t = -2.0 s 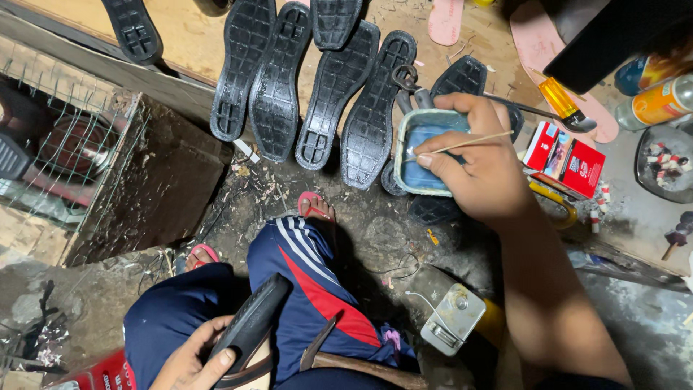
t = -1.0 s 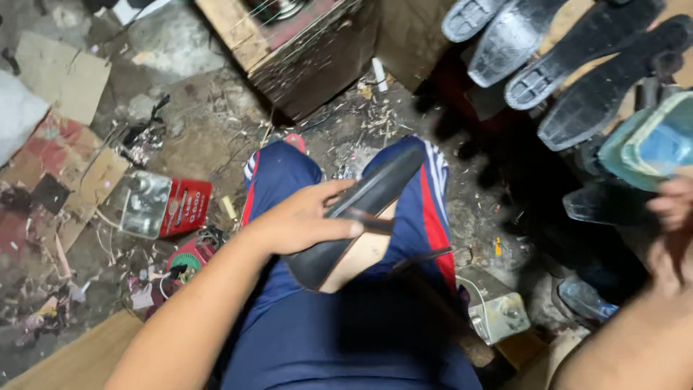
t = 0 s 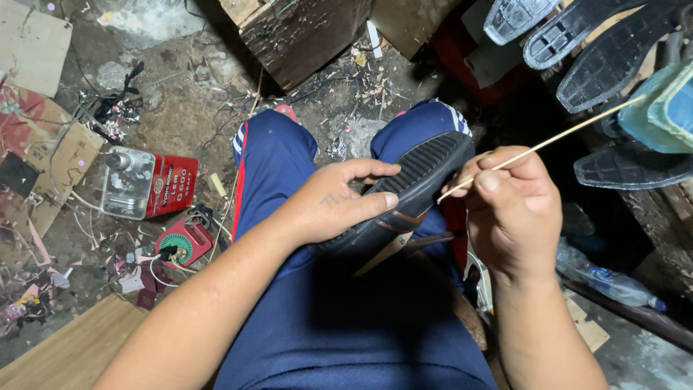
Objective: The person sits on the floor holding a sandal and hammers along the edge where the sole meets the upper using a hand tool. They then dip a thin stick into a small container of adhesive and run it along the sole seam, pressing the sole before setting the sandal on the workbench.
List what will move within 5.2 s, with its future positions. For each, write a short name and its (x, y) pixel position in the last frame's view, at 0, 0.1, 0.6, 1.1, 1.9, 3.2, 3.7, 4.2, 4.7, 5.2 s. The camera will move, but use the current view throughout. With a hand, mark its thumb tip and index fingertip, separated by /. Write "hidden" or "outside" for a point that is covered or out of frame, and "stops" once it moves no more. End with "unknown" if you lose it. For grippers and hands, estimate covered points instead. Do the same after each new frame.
black sandal with brown straps: (396, 199) (398, 199) (373, 200) (363, 203) (357, 203) (374, 193) (380, 194) (378, 194) (374, 202) (359, 198)
thin wooden stick: (541, 146) (533, 150) (465, 162) (451, 164) (434, 182) (445, 207) (431, 230) (527, 230) outside outside
left hand: (388, 203)/(397, 174) (387, 204)/(397, 174) (353, 201)/(368, 176) (346, 201)/(351, 182) (344, 201)/(349, 183) (373, 238)/(358, 183) (375, 237)/(362, 184) (374, 236)/(360, 183) (368, 232)/(357, 182) (349, 227)/(346, 181)
right hand: (487, 180)/(490, 169) (475, 185)/(478, 170) (410, 195)/(413, 181) (392, 193)/(394, 181) (376, 203)/(376, 195) (383, 211)/(387, 208) (384, 219)/(386, 210) (450, 204)/(454, 198) outside (675, 108)/(678, 94)

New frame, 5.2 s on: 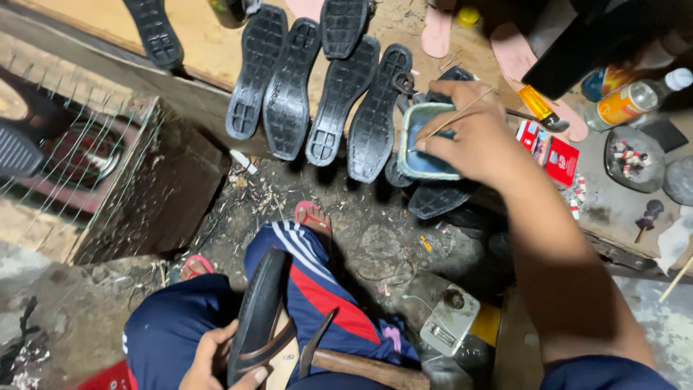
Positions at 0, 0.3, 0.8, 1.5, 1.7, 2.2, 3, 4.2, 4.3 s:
thin wooden stick: (455, 117) (453, 119) (453, 124) (448, 135) (446, 138) (504, 84) (317, 277) (311, 314) (310, 316)
left hand: (265, 364)/(243, 320) (265, 359)/(241, 314) (265, 358)/(242, 314) (265, 361)/(244, 310) (264, 360)/(243, 316) (262, 367)/(245, 319) (245, 350)/(243, 322) (243, 341)/(251, 320) (244, 341)/(250, 321)
right hand: (426, 145)/(421, 135) (423, 148)/(417, 140) (423, 153)/(418, 148) (415, 162)/(412, 151) (416, 167)/(414, 158) (447, 128)/(448, 123) (278, 328)/(270, 326) (263, 349)/(254, 342) (261, 347)/(253, 343)

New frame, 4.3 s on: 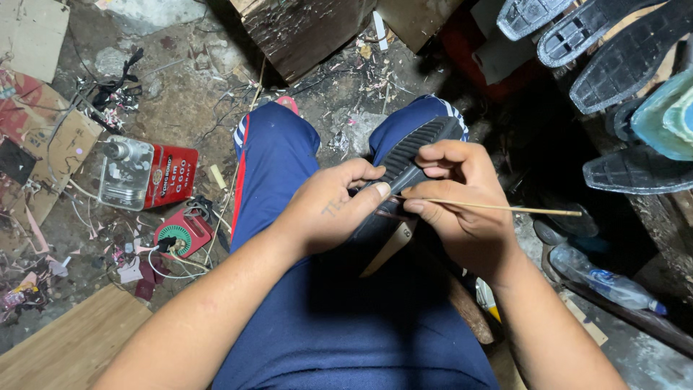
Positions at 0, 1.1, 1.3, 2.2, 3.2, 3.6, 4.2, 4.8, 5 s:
black sandal with brown straps: (394, 195) (395, 192) (395, 193) (361, 184) (344, 180) (345, 181) (347, 181) (351, 186) (350, 187)
thin wooden stick: (487, 206) (497, 226) (502, 221) outside outside outside outside outside outside
left hand: (383, 191)/(385, 178) (384, 190)/(385, 177) (382, 192)/(384, 177) (341, 181)/(352, 151) (317, 187)/(331, 158) (316, 189)/(332, 159) (317, 187)/(331, 158) (321, 192)/(340, 161) (325, 189)/(342, 162)
right hand: (409, 205)/(409, 197) (424, 211)/(412, 204) (422, 213)/(413, 205) outside outside outside outside outside outside

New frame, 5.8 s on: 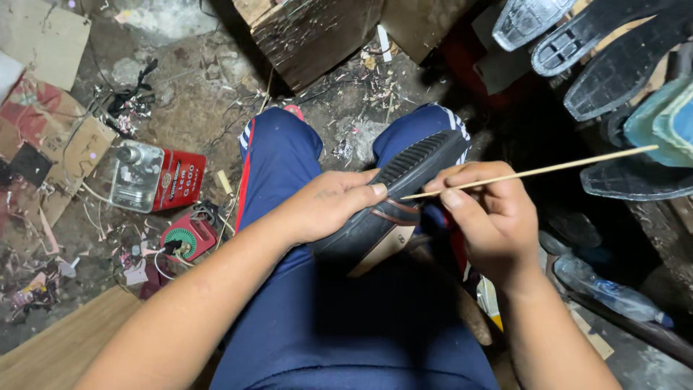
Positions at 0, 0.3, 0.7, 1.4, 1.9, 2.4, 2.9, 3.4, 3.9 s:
black sandal with brown straps: (388, 203) (382, 203) (384, 201) (388, 200) (387, 201) (385, 200) (370, 149) (342, 145) (359, 170)
thin wooden stick: (528, 173) (503, 177) (488, 191) (467, 231) (474, 241) (510, 230) (570, 205) (549, 202) hidden
left hand: (383, 193)/(405, 187) (378, 193)/(399, 190) (377, 193)/(399, 191) (382, 197)/(404, 187) (380, 198)/(404, 187) (380, 198)/(403, 183) (359, 209)/(360, 123) (341, 199)/(327, 113) (322, 230)/(333, 148)
right hand: (453, 197)/(458, 181) (429, 201)/(432, 187) (416, 202)/(417, 194) (411, 216)/(407, 206) (416, 220)/(410, 210) (427, 209)/(432, 203) (531, 199)/(526, 191) (500, 189)/(498, 181) outside

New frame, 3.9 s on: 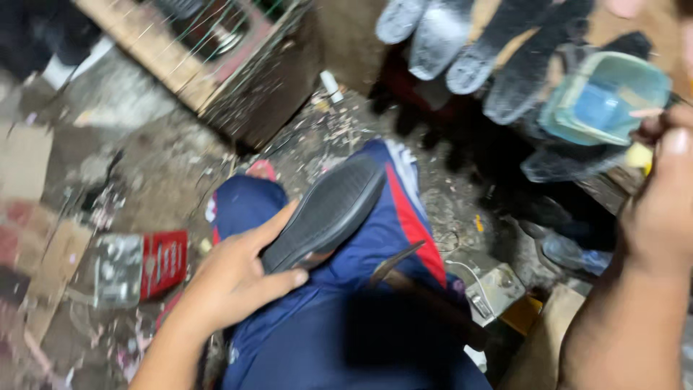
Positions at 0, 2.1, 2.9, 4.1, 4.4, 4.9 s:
black sandal with brown straps: (323, 217) (309, 236) (311, 233) (315, 232) (318, 232) (361, 223)
thin wooden stick: hidden (640, 110) (674, 100) (656, 83) (655, 82) (665, 165)
left hand: (301, 281)/(294, 202) (284, 245)/(302, 229) (291, 228)/(313, 215) (292, 235)/(315, 217) (286, 242)/(312, 218) (353, 247)/(354, 203)
right hand: (669, 136)/(650, 124) (593, 115)/(586, 112) (615, 109)/(613, 98) (601, 105)/(595, 100) (617, 103)/(615, 97) (650, 180)/(629, 177)

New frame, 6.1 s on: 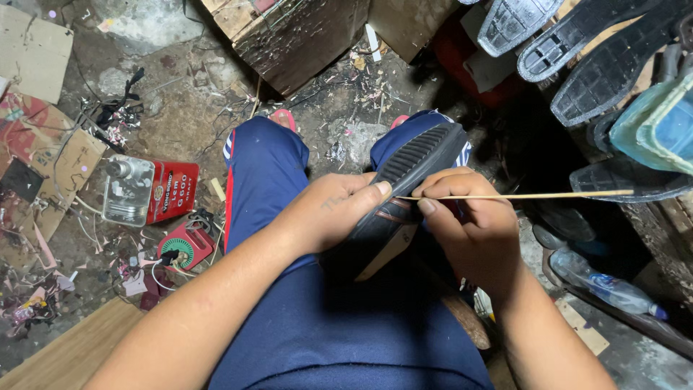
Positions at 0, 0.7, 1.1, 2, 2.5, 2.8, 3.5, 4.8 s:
black sandal with brown straps: (396, 200) (396, 200) (395, 199) (392, 203) (389, 209) (385, 206) (394, 206) (370, 188)
thin wooden stick: (514, 196) (485, 241) (486, 253) (605, 194) outside outside outside outside
left hand: (384, 189)/(395, 201) (384, 191)/(400, 191) (384, 192)/(400, 193) (382, 202)/(399, 181) (361, 265)/(382, 185) (357, 264)/(380, 184) (363, 278)/(392, 187) (275, 170)/(287, 140)
right hand: (425, 204)/(431, 196) (413, 214)/(416, 208) (419, 223)/(414, 215) (544, 198)/(569, 181) outside outside (643, 173)/outside (556, 186)/(479, 143)

